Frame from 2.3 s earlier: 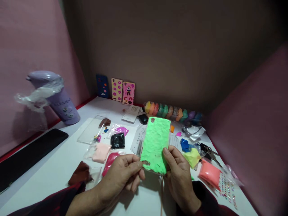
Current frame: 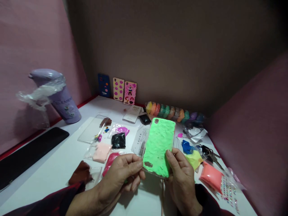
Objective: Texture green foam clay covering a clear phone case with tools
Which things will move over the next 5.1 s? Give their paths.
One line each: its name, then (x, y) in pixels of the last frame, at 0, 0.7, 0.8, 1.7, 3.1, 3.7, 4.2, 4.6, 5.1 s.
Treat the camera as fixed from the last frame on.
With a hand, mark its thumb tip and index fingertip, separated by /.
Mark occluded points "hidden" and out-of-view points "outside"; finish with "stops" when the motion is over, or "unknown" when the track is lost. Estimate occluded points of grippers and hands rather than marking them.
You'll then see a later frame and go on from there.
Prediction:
phone case covered in green clay: (159, 148) (160, 148) (159, 148) (157, 149) (156, 149) (156, 149) (155, 151) stops
left hand: (145, 160)/(143, 171) (148, 165)/(141, 170) (148, 166)/(142, 172) (150, 171)/(149, 175) (151, 176)/(148, 177) (150, 170)/(147, 177) (149, 170)/(148, 172) (147, 172)/(149, 174) (146, 174)/(148, 176)
right hand: (166, 152)/(164, 153) (167, 155)/(166, 155) (167, 155)/(165, 155) (165, 156)/(163, 157) (166, 155)/(164, 156) (165, 156)/(164, 156) (163, 158)/(160, 157) (163, 161)/(160, 160) (163, 161)/(160, 160)

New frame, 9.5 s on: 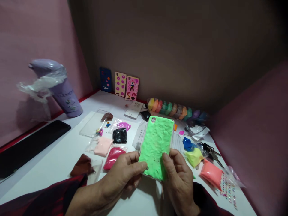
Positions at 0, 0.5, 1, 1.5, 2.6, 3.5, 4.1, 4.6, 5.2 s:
left hand: (147, 161)/(147, 168) (147, 163)/(146, 170) (148, 164)/(146, 169) (146, 161)/(144, 166) (144, 159)/(143, 165) (146, 160)/(140, 164) (147, 162)/(147, 163) (144, 160)/(143, 165) (147, 158)/(143, 164)
right hand: (164, 156)/(162, 154) (165, 154)/(162, 153) (164, 154)/(162, 153) (165, 154)/(163, 152) (167, 150)/(165, 149) (166, 151)/(165, 150) stops

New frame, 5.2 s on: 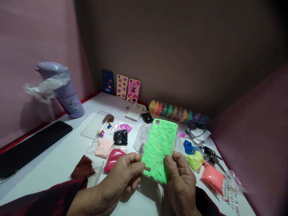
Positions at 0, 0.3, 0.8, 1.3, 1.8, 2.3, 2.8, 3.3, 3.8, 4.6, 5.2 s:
phone case covered in green clay: (160, 150) (159, 149) (157, 151) (156, 151) (159, 148) (163, 146) (161, 147) (152, 151) (147, 147) stops
left hand: (148, 160)/(144, 167) (142, 159)/(142, 166) (147, 160)/(142, 170) (147, 163)/(143, 169) (144, 157)/(144, 168) (140, 148)/(143, 159) (145, 155)/(139, 166) (145, 153)/(142, 165) (144, 149)/(140, 161) (143, 152)/(139, 162) (143, 152)/(136, 164)
right hand: (166, 157)/(165, 155) (167, 155)/(167, 154) (165, 155)/(163, 154) (165, 155)/(164, 156) (167, 154)/(166, 153) (172, 151)/(170, 150) (170, 151)/(169, 150) (163, 153)/(158, 152) (163, 171)/(156, 170) (155, 177)/(144, 172) (156, 176)/(145, 171)

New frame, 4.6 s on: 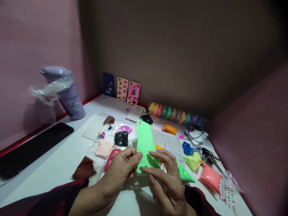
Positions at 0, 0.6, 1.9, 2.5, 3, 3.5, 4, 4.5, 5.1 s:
right hand: (155, 177)/(145, 171) (156, 176)/(146, 171) (156, 178)/(146, 173) (157, 177)/(146, 173) (156, 179)/(146, 174) (160, 174)/(150, 170) (159, 178)/(151, 170) (158, 180)/(150, 171) (155, 177)/(148, 170)

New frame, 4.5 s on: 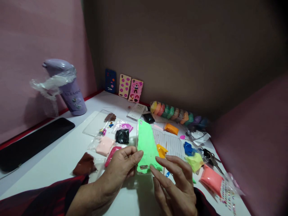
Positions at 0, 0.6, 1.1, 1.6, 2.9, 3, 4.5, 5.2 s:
left hand: (144, 149)/(139, 162) (144, 150)/(139, 161) (144, 149)/(137, 161) (146, 151)/(139, 163) (144, 150)/(138, 162) (145, 151)/(138, 163) (147, 154)/(141, 164) (144, 150)/(140, 161)
right hand: (160, 179)/(152, 170) (156, 176)/(150, 169) (157, 179)/(151, 173) (153, 179)/(147, 172) (150, 183)/(145, 178) (150, 183)/(145, 178) (148, 184)/(143, 174) (170, 172)/(164, 160)

